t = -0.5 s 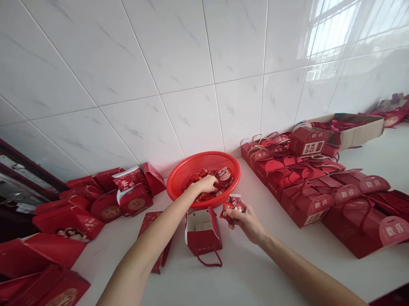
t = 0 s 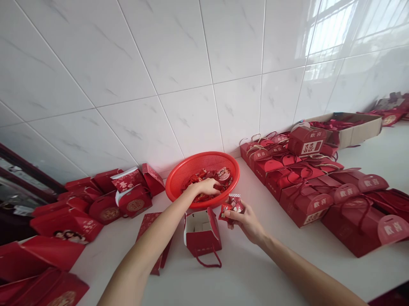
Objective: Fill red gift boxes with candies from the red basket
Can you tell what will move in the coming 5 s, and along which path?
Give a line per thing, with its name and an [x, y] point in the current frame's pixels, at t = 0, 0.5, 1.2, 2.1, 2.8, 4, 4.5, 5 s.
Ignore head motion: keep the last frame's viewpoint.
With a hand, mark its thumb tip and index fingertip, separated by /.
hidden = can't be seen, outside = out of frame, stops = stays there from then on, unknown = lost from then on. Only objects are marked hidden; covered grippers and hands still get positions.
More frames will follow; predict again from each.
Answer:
bunch of red wrapped candies: [232, 209] [231, 209] [232, 210] [231, 210] [231, 211] [228, 210] [210, 201] [198, 195]
red and white candy packet: hidden hidden hidden [193, 188] [198, 182] [205, 237] stops
left hand: [219, 195]/[223, 191] [220, 188]/[221, 189] [214, 186]/[208, 190] [195, 184]/[193, 184] [198, 179]/[198, 179] [196, 238]/[196, 214] [201, 248]/[194, 213] [200, 248]/[192, 213]
right hand: [224, 212]/[227, 206] [224, 213]/[225, 205] [224, 213]/[225, 205] [223, 214]/[225, 205] [223, 215]/[224, 207] [215, 218]/[219, 212] [191, 213]/[205, 214] [193, 201]/[201, 203]

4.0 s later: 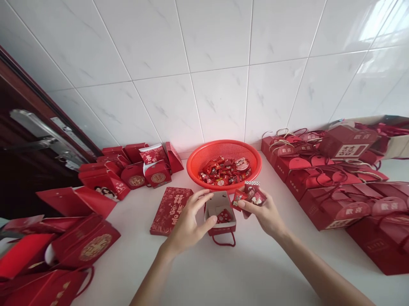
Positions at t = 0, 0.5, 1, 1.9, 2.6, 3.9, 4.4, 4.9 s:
red gift box with cord handle: [220, 215] [220, 217] [219, 218] [220, 219] [220, 219] [219, 224] [219, 217] [219, 216]
bunch of red wrapped candies: [249, 196] [234, 184] [221, 177] [218, 217] [218, 217] [218, 217] hidden hidden
left hand: [215, 215]/[215, 194] [219, 225]/[214, 193] [218, 225]/[212, 192] [216, 226]/[211, 193] [218, 226]/[215, 199] [198, 219]/[205, 215] [210, 214]/[208, 202] [213, 214]/[202, 194]
right hand: [238, 201]/[241, 196] [219, 191]/[228, 195] [218, 181]/[224, 185] [229, 199]/[226, 204] [223, 205]/[219, 197] [237, 207]/[235, 204] [233, 208]/[228, 203] [230, 212]/[223, 210]

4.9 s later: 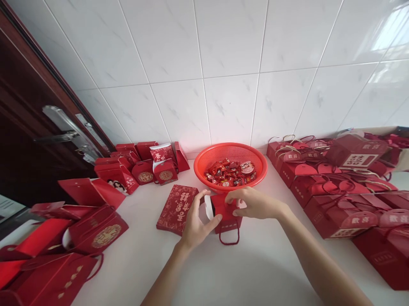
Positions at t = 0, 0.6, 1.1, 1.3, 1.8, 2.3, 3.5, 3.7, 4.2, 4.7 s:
red gift box with cord handle: [224, 215] [227, 214] [224, 220] [224, 222] [224, 221] [222, 221] [224, 222] [224, 229] [218, 231] [228, 221]
left hand: [219, 213]/[208, 193] [219, 211]/[220, 195] [215, 209]/[222, 203] [218, 211]/[221, 201] [220, 211]/[209, 199] [218, 211]/[216, 196] [217, 206]/[213, 185] [216, 212]/[217, 189] [216, 206]/[215, 188] [226, 214]/[223, 198]
right hand: [235, 212]/[228, 209] [239, 213]/[229, 209] [233, 217]/[226, 218] [232, 218]/[224, 220] [239, 217]/[247, 219] [246, 244]/[235, 239] [226, 203]/[210, 188] [224, 214]/[209, 196] [216, 220]/[206, 196] [229, 203]/[214, 200]

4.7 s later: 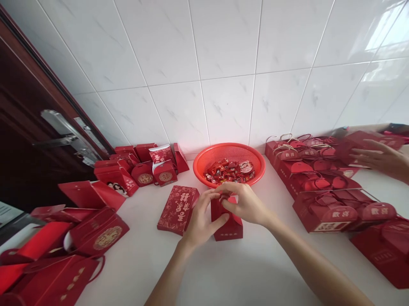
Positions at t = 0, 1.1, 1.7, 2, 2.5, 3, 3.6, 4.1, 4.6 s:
red gift box with cord handle: [227, 219] [302, 178] [290, 193] [302, 187] [311, 187] [309, 188] [307, 188] [310, 188] [310, 188]
stack of red envelopes with gold print: [178, 210] [178, 210] [178, 210] [178, 210] [178, 210] [178, 210] [178, 210] [178, 210] [186, 209]
left hand: [226, 212]/[222, 197] [228, 217]/[209, 227] [235, 224]/[219, 233] [234, 224]/[218, 232] [232, 221]/[216, 230] [205, 212]/[193, 228] [199, 212]/[187, 229] [167, 193]/[161, 192] [185, 209]/[180, 196]
right hand: [227, 202]/[213, 199] [310, 141]/[307, 134] [298, 169]/[294, 165] [307, 168]/[301, 165] [321, 167]/[314, 164] [304, 186]/[304, 172] [323, 190]/[302, 183] [272, 188]/[262, 178] [241, 214]/[232, 210]

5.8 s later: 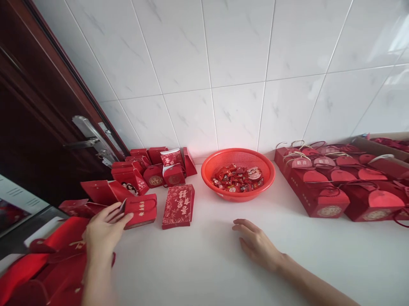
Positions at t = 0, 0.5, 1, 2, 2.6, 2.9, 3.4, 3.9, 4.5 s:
red gift box with cord handle: [135, 211] [187, 240] [236, 221] [230, 228] [233, 228] [234, 229] [235, 228] [234, 230] [237, 224]
left hand: [132, 210]/[125, 206] [181, 204]/[182, 207] [229, 216]/[236, 222] [210, 208]/[222, 211] [214, 214]/[225, 216] [217, 215]/[225, 218] [220, 226]/[225, 233] [217, 236]/[223, 244] [216, 223]/[225, 226]
right hand: [246, 240]/[232, 232] [239, 235]/[233, 229] [242, 244]/[241, 205] [234, 227]/[236, 220] [241, 237]/[247, 216] [252, 226]/[259, 233] [253, 227]/[239, 210] [245, 226]/[243, 201] [253, 208]/[252, 203]

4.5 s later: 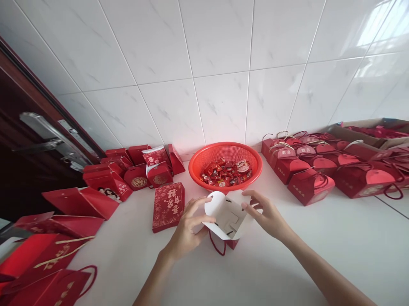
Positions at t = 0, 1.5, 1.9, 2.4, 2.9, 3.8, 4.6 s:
small red wrapped candy: hidden hidden hidden [221, 167] [218, 165] [223, 161] [219, 157]
left hand: [206, 221]/[216, 223] [224, 181]/[230, 167] [222, 179]/[227, 178] [230, 172]/[229, 172] [227, 167]/[229, 162] [228, 164]/[226, 163] [221, 158]/[220, 163]
right hand: [243, 202]/[241, 196] [242, 203]/[239, 206] [242, 203]/[238, 206] [243, 204]/[238, 206] [248, 169]/[246, 168] [229, 158]/[235, 160] [224, 171]/[232, 173]

